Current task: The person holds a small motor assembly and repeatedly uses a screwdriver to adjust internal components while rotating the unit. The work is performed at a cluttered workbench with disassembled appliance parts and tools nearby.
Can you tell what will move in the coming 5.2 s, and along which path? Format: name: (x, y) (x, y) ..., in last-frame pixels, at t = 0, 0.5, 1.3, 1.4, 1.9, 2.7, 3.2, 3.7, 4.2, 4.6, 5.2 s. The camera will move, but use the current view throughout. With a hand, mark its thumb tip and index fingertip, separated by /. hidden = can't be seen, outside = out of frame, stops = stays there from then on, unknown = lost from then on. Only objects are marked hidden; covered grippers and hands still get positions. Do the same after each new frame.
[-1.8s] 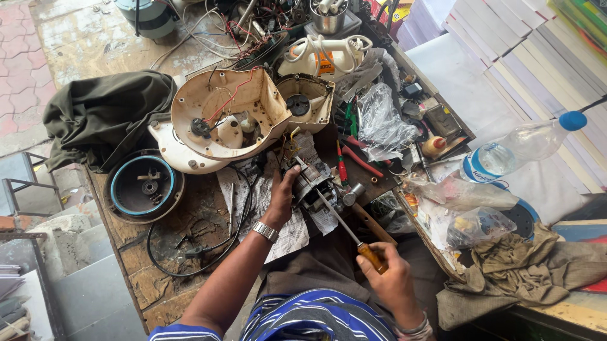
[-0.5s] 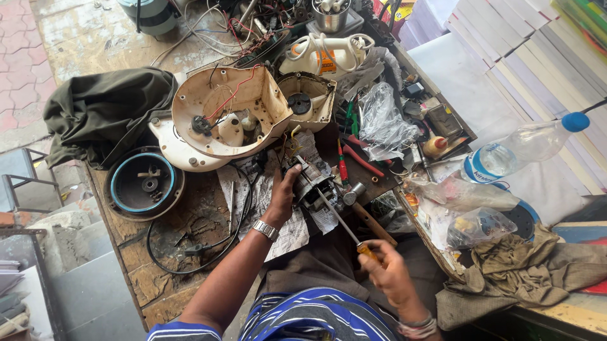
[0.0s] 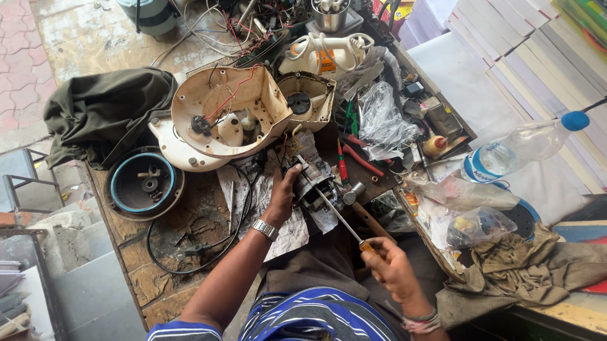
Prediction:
small metal electric motor: (312, 182) (312, 181) (313, 183) (313, 182) (313, 184) (311, 182) (313, 183) (314, 181) (316, 180) (315, 180) (334, 167)
long screwdriver with amber handle: (352, 232) (353, 232) (350, 236) (350, 235) (351, 235) (364, 232) (356, 149) (342, 146) stops
left hand: (299, 168)/(289, 160) (299, 169)/(292, 161) (301, 169)/(289, 161) (301, 170)/(289, 161) (300, 172)/(288, 160) (300, 171)/(287, 157) (302, 169)/(288, 156) (304, 167)/(293, 156) (307, 164)/(298, 159) (306, 166)/(297, 160) (315, 173)/(298, 146)
right hand: (367, 250)/(363, 248) (361, 254)/(368, 240) (370, 252)/(357, 252) (366, 252)/(362, 248) (364, 255)/(365, 249) (384, 246)/(373, 247) (363, 169)/(374, 159) (307, 213)/(343, 178) (310, 209)/(339, 179) (309, 209)/(336, 177) (334, 202)/(359, 160)

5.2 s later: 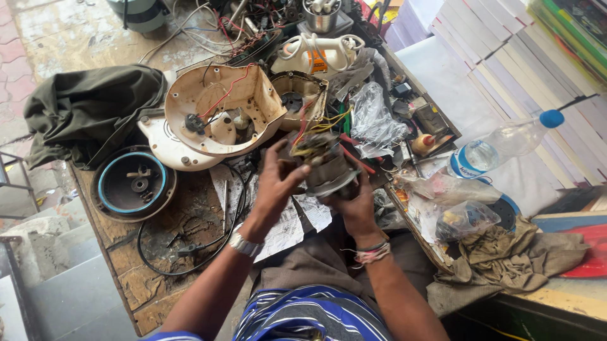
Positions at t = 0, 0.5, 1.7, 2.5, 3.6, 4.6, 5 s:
small metal electric motor: (322, 165) (310, 178) (296, 173) stops
left hand: (305, 171)/(286, 145) (308, 179)/(315, 169) (291, 162)/(293, 164) (292, 162)/(290, 164) (279, 164)/(290, 172) (287, 168)/(294, 174) (285, 165)/(291, 173)
right hand: (324, 198)/(346, 157) (343, 190)/(316, 185) (322, 194)/(326, 191) (314, 196)/(319, 195) (304, 186)/(307, 177) (326, 171)/(334, 165) (333, 165)/(339, 147)

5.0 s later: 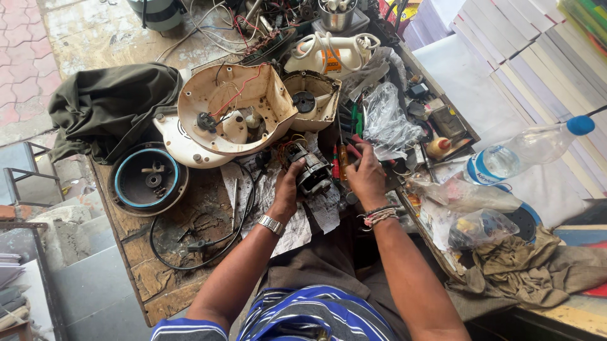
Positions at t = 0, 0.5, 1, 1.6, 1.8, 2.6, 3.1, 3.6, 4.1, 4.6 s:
long screwdriver with amber handle: (341, 142) (345, 142) (352, 200) (357, 224) (357, 226) (351, 225) (353, 224) (349, 227) (353, 223) (354, 223)
right hand: (350, 163)/(358, 145) (346, 161)/(354, 151) (358, 226)/(365, 206) (365, 251)/(367, 235) (365, 253)/(367, 238) (357, 248)/(371, 239) (366, 239)/(371, 241) (363, 246)/(368, 241) (360, 247)/(376, 241) (364, 240)/(372, 238)

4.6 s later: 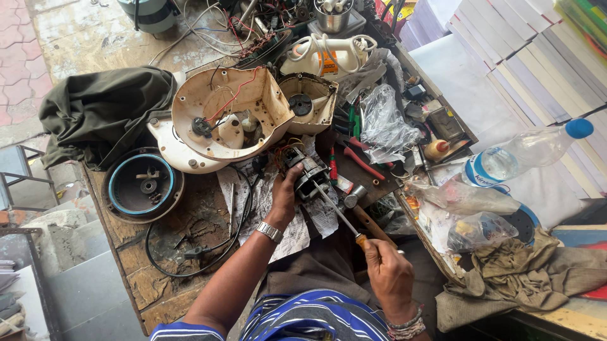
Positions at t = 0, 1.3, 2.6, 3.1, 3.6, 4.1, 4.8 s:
right hand: (362, 244)/(370, 242) (363, 241)/(363, 240) (358, 244)/(359, 241) (361, 249)/(369, 242) (361, 241)/(370, 237) (362, 240)/(357, 243) (357, 249)/(369, 236)

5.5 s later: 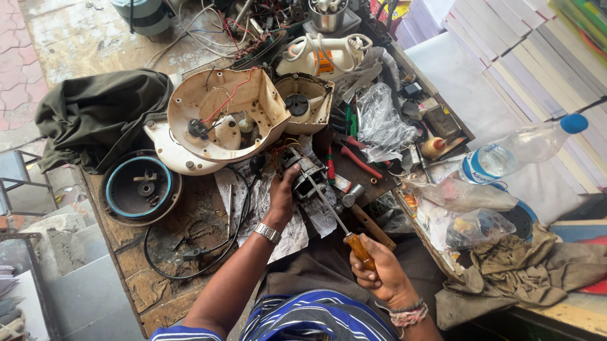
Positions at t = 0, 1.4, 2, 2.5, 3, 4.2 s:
long screwdriver with amber handle: (343, 227) (339, 165) stops
ball-peen hammer with wooden handle: (367, 220) (363, 226) (361, 231) (370, 239) (342, 217) (360, 212)
left hand: (296, 167)/(295, 168) (295, 167)/(306, 175) (295, 169)/(300, 171) (296, 170)/(305, 174) (294, 176)/(298, 169) (294, 171)/(292, 167)
right hand: (366, 237)/(349, 242) (377, 237)/(365, 219) (375, 226)/(367, 218) (376, 230)/(373, 221) (362, 215)/(358, 213) (353, 194)/(359, 180)

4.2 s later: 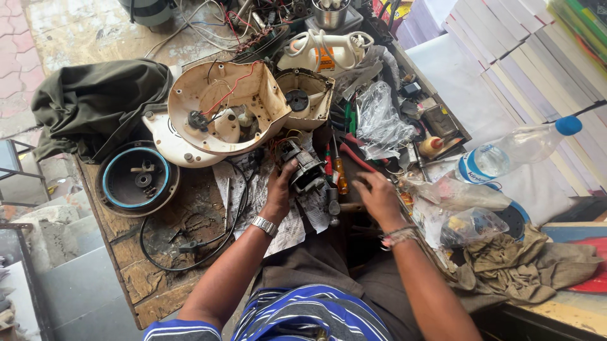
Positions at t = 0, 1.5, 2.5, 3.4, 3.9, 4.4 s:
long screwdriver with amber handle: (338, 160) (342, 223) (346, 217) (343, 220) stops
left hand: (293, 163)/(291, 160) (297, 159)/(292, 161) (297, 161)/(285, 158) (298, 160)/(285, 159) (297, 159)/(282, 151) (297, 160)/(281, 154)
right hand: (352, 187)/(358, 174) (350, 241)/(352, 226) (354, 240)/(364, 225) (355, 238)/(360, 226) (350, 239)/(356, 225) (344, 243)/(352, 226)

